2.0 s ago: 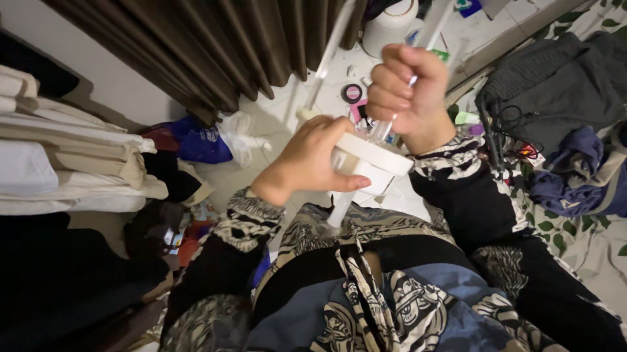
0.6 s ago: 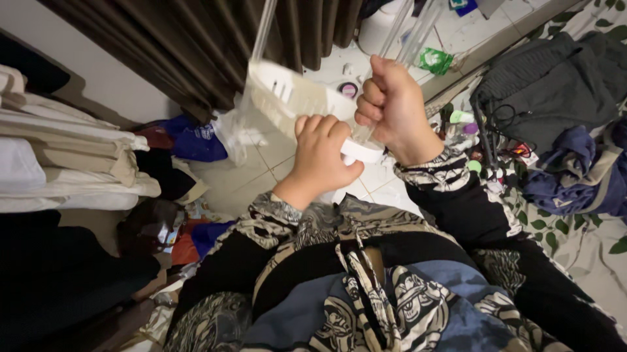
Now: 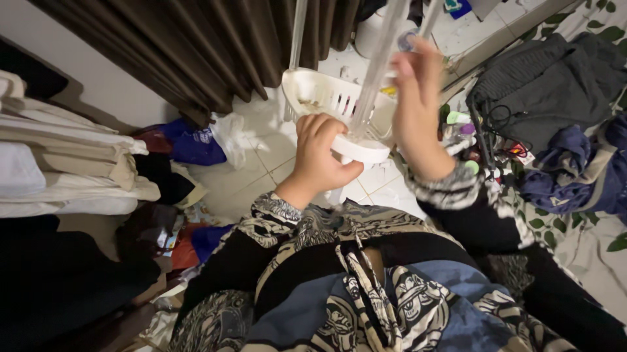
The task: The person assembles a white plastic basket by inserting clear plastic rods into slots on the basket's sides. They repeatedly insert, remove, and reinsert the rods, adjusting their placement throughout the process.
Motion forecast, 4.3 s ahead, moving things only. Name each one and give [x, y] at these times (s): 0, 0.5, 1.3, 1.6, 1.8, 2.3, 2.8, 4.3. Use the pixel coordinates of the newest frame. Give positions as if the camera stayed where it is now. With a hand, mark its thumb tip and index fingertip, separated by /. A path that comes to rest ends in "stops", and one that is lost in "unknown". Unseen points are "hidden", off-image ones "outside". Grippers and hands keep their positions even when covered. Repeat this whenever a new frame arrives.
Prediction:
white plastic basket: [341, 110] [342, 99] [350, 76] [364, 72] [374, 67] [387, 69] [362, 83] [393, 82]
clear plastic rod: [379, 61] [376, 63] [315, 62] [293, 59] [288, 56] [373, 61] [384, 56] [331, 44]
clear plastic rod: [427, 24] [417, 31] [413, 14] [419, 17] [423, 19] [432, 24] [442, 28] [467, 38]
left hand: [357, 155]/[342, 134] [357, 165]/[345, 135] [352, 101]/[349, 103] [336, 93]/[333, 99] [347, 106]/[332, 106] [390, 117]/[374, 137] [406, 124]/[398, 143] [360, 89]/[360, 106]
right hand: [409, 64]/[412, 49] [385, 124]/[356, 110] [382, 116]/[378, 99] [381, 111]/[384, 86] [383, 115]/[396, 86] [399, 122]/[393, 104] [400, 122]/[398, 123] [400, 119]/[414, 101]

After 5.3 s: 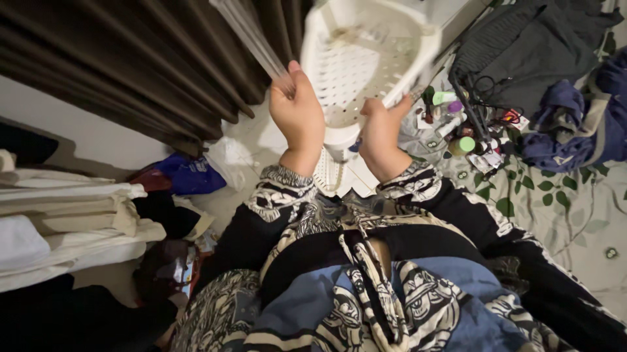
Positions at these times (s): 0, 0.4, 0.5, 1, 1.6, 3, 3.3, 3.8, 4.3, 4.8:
white plastic basket: [364, 64] [334, 77] [342, 69] [356, 64] [374, 75] [327, 81] [325, 83] [349, 141] [343, 145] [322, 119]
clear plastic rod: [260, 47] [291, 54] [303, 48] [275, 49] [166, 53] [334, 71] [321, 78] [334, 108] [328, 114] [279, 134]
clear plastic rod: [397, 10] [387, 10] [390, 11] [405, 15] [421, 19] [248, 30] [230, 36] [333, 47] [341, 55] [396, 72]
left hand: [298, 63]/[306, 88] [342, 102]/[335, 115] [341, 91]/[336, 111] [320, 80]/[319, 93] [244, 62]/[234, 57] [359, 97]/[349, 85] [351, 106]/[337, 87] [342, 138]/[338, 120] [335, 151]/[336, 121] [303, 126]/[294, 124]
right hand: [367, 106]/[397, 86] [369, 105]/[366, 88] [368, 102]/[364, 90] [366, 99]/[386, 79] [366, 117]/[412, 99] [346, 142]/[384, 99] [339, 145]/[373, 104] [339, 74]/[349, 54] [341, 63]/[347, 59] [385, 39]/[384, 62]

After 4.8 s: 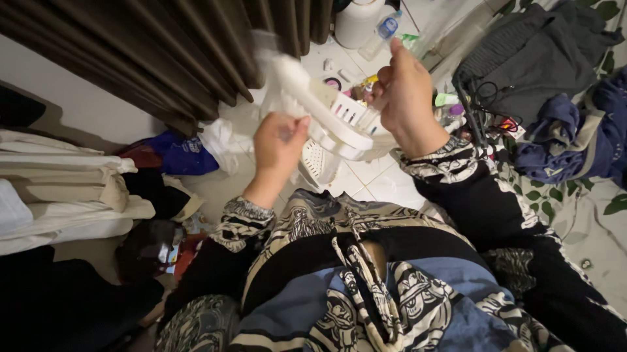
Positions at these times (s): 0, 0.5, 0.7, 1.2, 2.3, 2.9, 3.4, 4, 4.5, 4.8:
white plastic basket: [328, 115] [318, 145] [314, 139] [338, 145] [320, 137] [342, 151] [344, 154] [343, 174] [351, 141] [350, 121]
clear plastic rod: [284, 127] [347, 165] [349, 188] [361, 193] [382, 191] [366, 193] [371, 193] [380, 196] [356, 157] [359, 134]
clear plastic rod: [407, 73] [412, 76] [412, 78] [421, 94] [414, 84] [428, 91] [425, 94] [404, 95] [363, 75] [326, 64]
left hand: [309, 121]/[299, 119] [338, 176]/[346, 145] [342, 193]/[344, 155] [348, 191]/[357, 166] [366, 187]/[365, 163] [350, 193]/[370, 170] [359, 197]/[370, 172] [355, 200]/[368, 174] [345, 170]/[348, 142] [353, 149]/[346, 118]
right hand: [398, 40]/[396, 62] [396, 47]/[408, 87] [393, 58]/[410, 93] [419, 87]/[420, 109] [385, 90]/[394, 118] [416, 106]/[426, 129] [394, 93]/[423, 123] [384, 81]/[412, 112] [427, 102]/[420, 89] [366, 141]/[373, 124]

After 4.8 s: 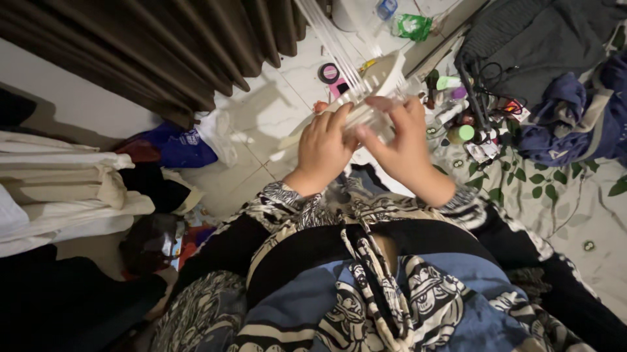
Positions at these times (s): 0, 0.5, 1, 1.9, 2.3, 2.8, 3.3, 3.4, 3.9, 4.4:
white plastic basket: [353, 106] [366, 92] [330, 108] [320, 116] [321, 124] [328, 121] [365, 93] [375, 92] [371, 106] [367, 111]
clear plastic rod: [362, 119] [477, 86] [428, 105] [364, 136] [352, 123] [351, 121] hidden hidden hidden hidden
clear plastic rod: [328, 44] [300, 31] [247, 52] [261, 97] [267, 112] [269, 109] [289, 87] [298, 81] [266, 144] [314, 139]
left hand: [356, 135]/[348, 102] [335, 119]/[330, 80] [314, 111]/[298, 80] [317, 140]/[306, 125] [320, 146]/[309, 135] [325, 146]/[314, 134] [363, 128]/[348, 116] [372, 129]/[359, 102] [345, 98]/[343, 78] [345, 115]/[341, 119]
right hand: [370, 126]/[377, 109] [461, 74]/[461, 68] [415, 117]/[412, 109] [372, 129]/[370, 127] [348, 139]/[350, 127] [361, 141]/[360, 134] [365, 121]/[409, 95] [364, 125]/[401, 94] [371, 120]/[394, 79] [369, 130]/[372, 78]

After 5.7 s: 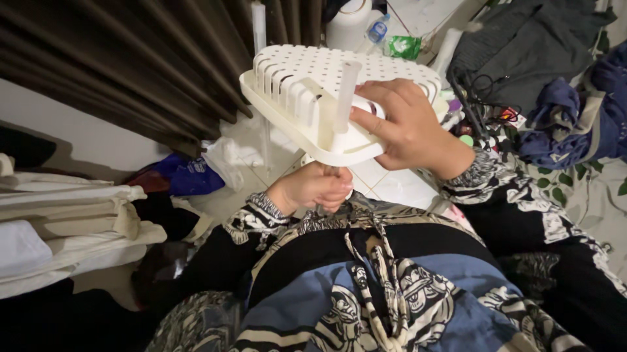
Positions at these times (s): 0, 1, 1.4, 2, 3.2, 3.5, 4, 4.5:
white plastic basket: [333, 98] [373, 107] [357, 101] [341, 98] [362, 126] [367, 120] [352, 46] [328, 81]
clear plastic rod: [331, 181] [317, 192] [329, 165] [337, 181] [317, 171] [321, 169] [332, 132] [399, 129]
left hand: [347, 186]/[327, 192] [347, 160]/[340, 171] [349, 156]/[346, 168] [356, 188]/[337, 193] [336, 152]/[327, 146] [342, 162]/[346, 164] [336, 110]/[345, 118] [363, 173]/[352, 141]
right hand: [369, 140]/[348, 109] [371, 143]/[351, 106] [373, 142]/[356, 101] [380, 141]/[356, 113] [367, 151]/[360, 107] [367, 149]/[348, 115] [350, 132]/[363, 94] [390, 138]/[387, 143]

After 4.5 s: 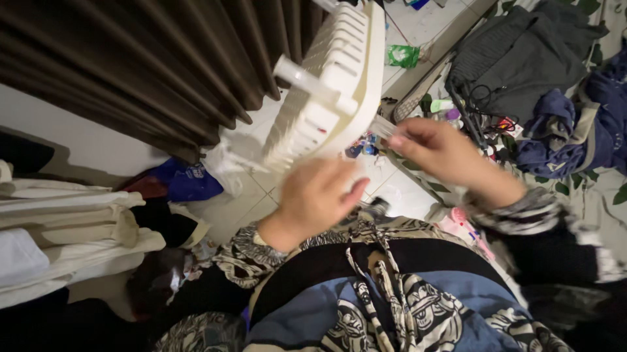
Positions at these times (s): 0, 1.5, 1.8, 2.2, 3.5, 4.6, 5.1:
white plastic basket: [331, 88] [361, 109] [334, 105] [355, 105] [250, 77] [233, 74] [257, 85]
clear plastic rod: [402, 137] [409, 202] [400, 174] [429, 207] [421, 133] [357, 156] [344, 153]
left hand: [366, 181]/[355, 149] [341, 187]/[350, 165] [335, 169]/[334, 131] [343, 172]/[343, 143] [256, 129]/[221, 99] [257, 129]/[208, 116] [272, 124]/[235, 112]
right hand: [393, 146]/[390, 150] [382, 217]/[402, 218] [372, 177]/[383, 178] [387, 206]/[407, 203] [414, 140]/[415, 128] [366, 152]/[363, 150] [353, 153]/[353, 155]

